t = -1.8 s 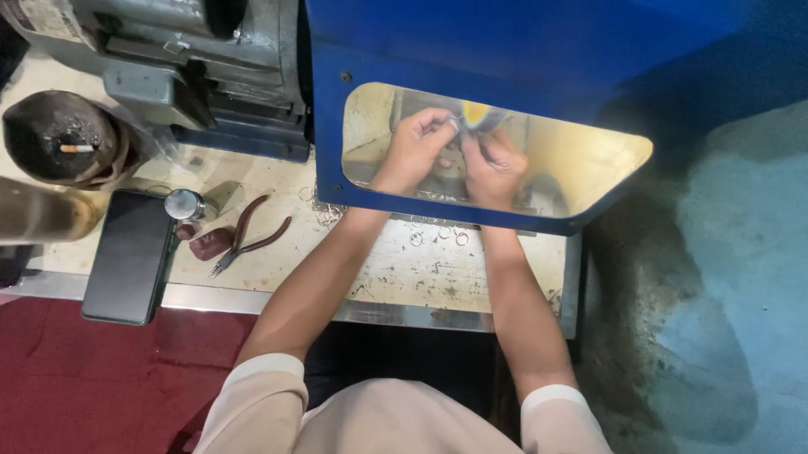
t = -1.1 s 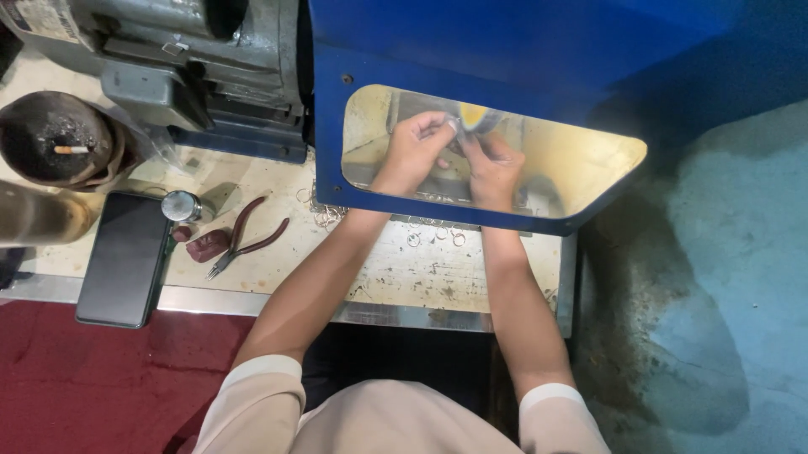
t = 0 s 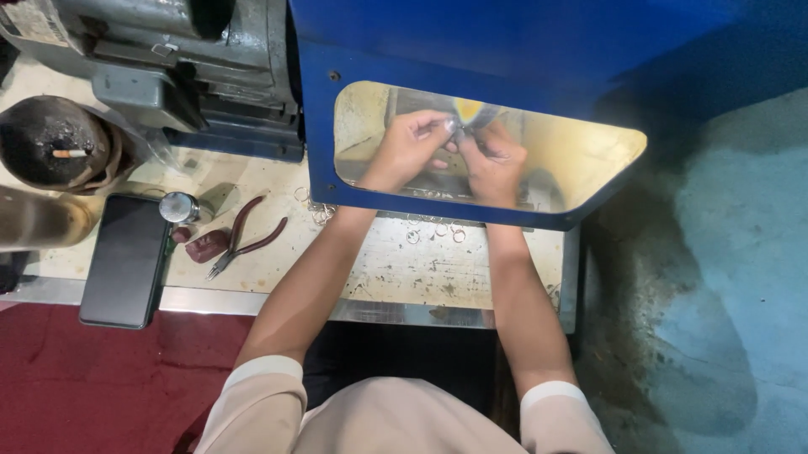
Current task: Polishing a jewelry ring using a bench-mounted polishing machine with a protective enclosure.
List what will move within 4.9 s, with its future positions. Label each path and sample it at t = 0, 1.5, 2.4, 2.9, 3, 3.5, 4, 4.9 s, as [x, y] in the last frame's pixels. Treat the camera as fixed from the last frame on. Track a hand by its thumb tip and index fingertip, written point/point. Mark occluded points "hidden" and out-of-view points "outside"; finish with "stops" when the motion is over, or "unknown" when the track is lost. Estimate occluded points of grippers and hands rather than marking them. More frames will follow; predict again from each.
small silver ring: [453, 127] [453, 127] [455, 123] [378, 96] [371, 95] [382, 101] [456, 138] [457, 129]
left hand: [454, 127]/[459, 118] [453, 129]/[456, 122] [458, 131]/[459, 127] [390, 83]/[387, 116] [385, 74]/[384, 109] [394, 95]/[389, 72] [456, 142]/[460, 119] [456, 127]/[464, 121]
right hand: [457, 133]/[457, 133] [456, 132]/[456, 135] [457, 126]/[458, 134] [379, 199]/[387, 199] [397, 210]/[415, 207] [406, 223]/[419, 215] [454, 137]/[454, 141] [461, 137]/[464, 135]

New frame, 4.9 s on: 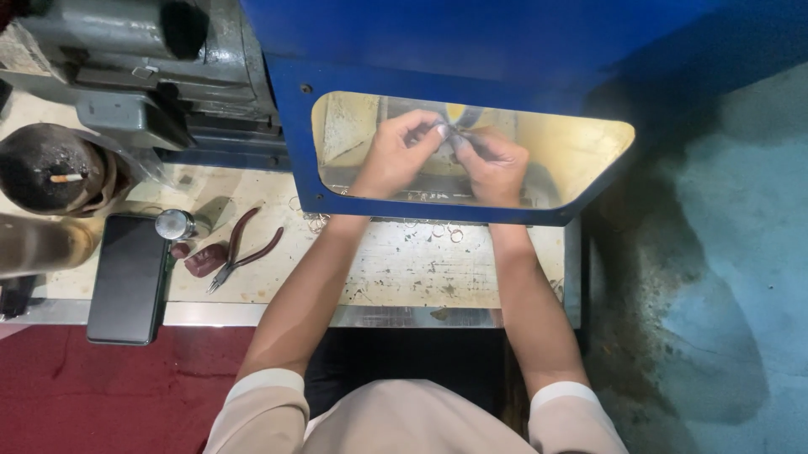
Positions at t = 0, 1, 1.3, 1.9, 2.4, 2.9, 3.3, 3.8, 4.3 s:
left hand: [445, 130]/[453, 122] [440, 122]/[439, 110] [447, 136]/[455, 129] [450, 126]/[450, 120] [446, 130]/[442, 120] [450, 135]/[448, 124] [447, 126]/[444, 117] [443, 129]/[449, 124] [442, 148]/[445, 134]
right hand: [451, 139]/[454, 137] [444, 128]/[447, 140] [449, 141]/[452, 139] [455, 136]/[453, 142] [450, 136]/[452, 137] [453, 140]/[454, 140] [447, 129]/[444, 130] [453, 133]/[450, 139] [445, 151]/[446, 155]

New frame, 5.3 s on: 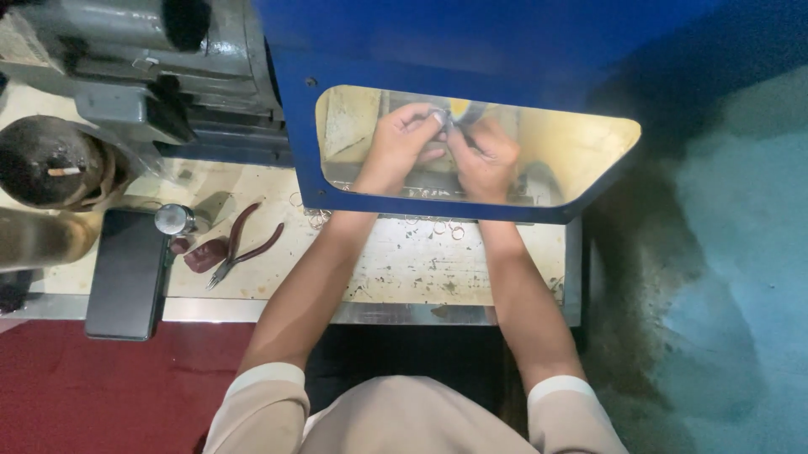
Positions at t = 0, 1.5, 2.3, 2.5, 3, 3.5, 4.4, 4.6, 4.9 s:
small silver ring: [443, 119] [449, 120] [451, 126] [445, 118] [445, 122] [448, 132] [454, 133] stops

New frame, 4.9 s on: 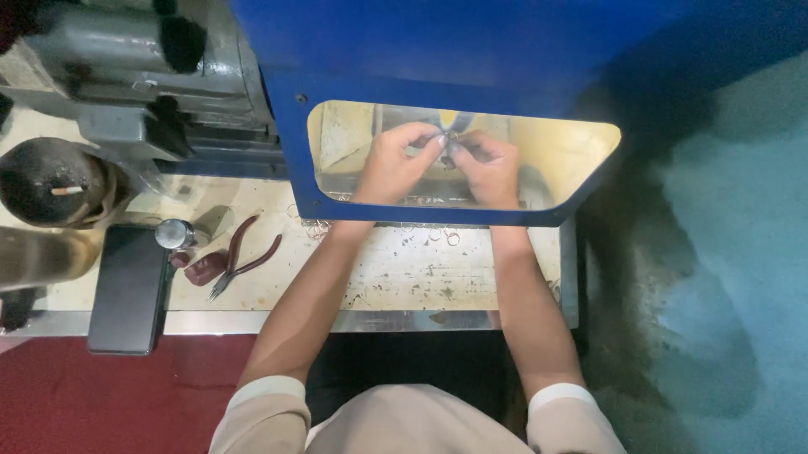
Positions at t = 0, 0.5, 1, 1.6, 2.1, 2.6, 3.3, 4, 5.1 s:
small silver ring: [446, 140] [440, 131] [434, 127] [439, 139] [441, 144] [439, 136] [439, 135] [454, 155] [444, 134]
left hand: [446, 138]/[446, 130] [436, 127]/[439, 119] [430, 123]/[431, 116] [433, 146]/[436, 132] [444, 145]/[444, 132] [438, 139]/[442, 131] [433, 136]/[441, 131] [444, 161]/[451, 160] [443, 136]/[444, 129]
right hand: [446, 147]/[447, 149] [441, 135]/[443, 138] [434, 135]/[437, 134] [437, 148]/[439, 140] [445, 148]/[450, 145] [439, 137]/[440, 141] [437, 141]/[438, 148] [448, 164]/[438, 166] [450, 136]/[451, 148]

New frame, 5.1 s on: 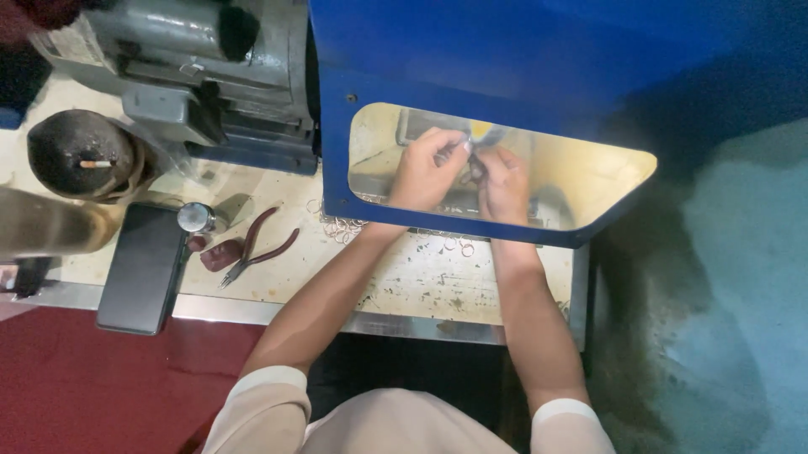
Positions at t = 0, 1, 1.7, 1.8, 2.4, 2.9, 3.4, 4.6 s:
small silver ring: [470, 145] [472, 150] [467, 143] [467, 142] [463, 134] [459, 140] [425, 124] [468, 150]
left hand: [469, 147]/[471, 140] [465, 149]/[470, 143] [469, 140]/[468, 130] [467, 137]/[467, 127] [463, 134]/[464, 128] [455, 139]/[454, 136] [427, 133]/[425, 131] [464, 153]/[470, 144]
right hand: [474, 148]/[475, 160] [468, 158]/[473, 156] [470, 147]/[469, 160] [471, 144]/[469, 154] [467, 141]/[465, 148] [453, 149]/[462, 141] [456, 136]/[476, 129] [465, 159]/[471, 152]

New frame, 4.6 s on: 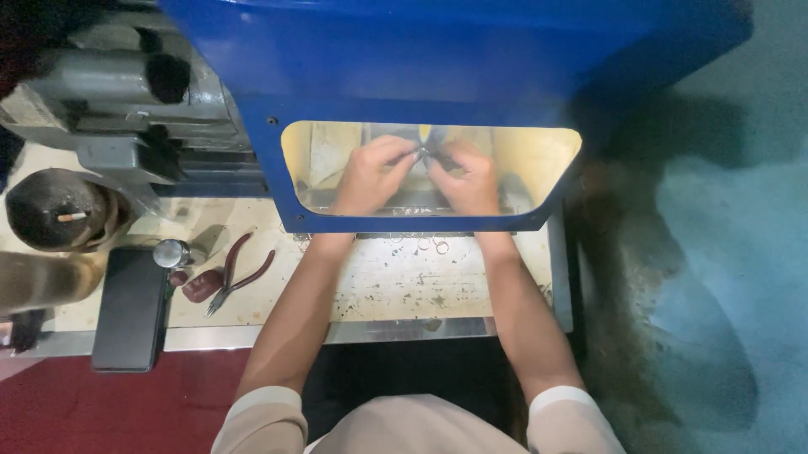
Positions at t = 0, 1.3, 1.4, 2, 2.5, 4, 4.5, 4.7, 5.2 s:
left hand: [418, 154]/[422, 145] [412, 147]/[411, 132] [413, 149]/[412, 142] [422, 148]/[423, 140] [415, 139]/[417, 135] [417, 142]/[420, 139] stops

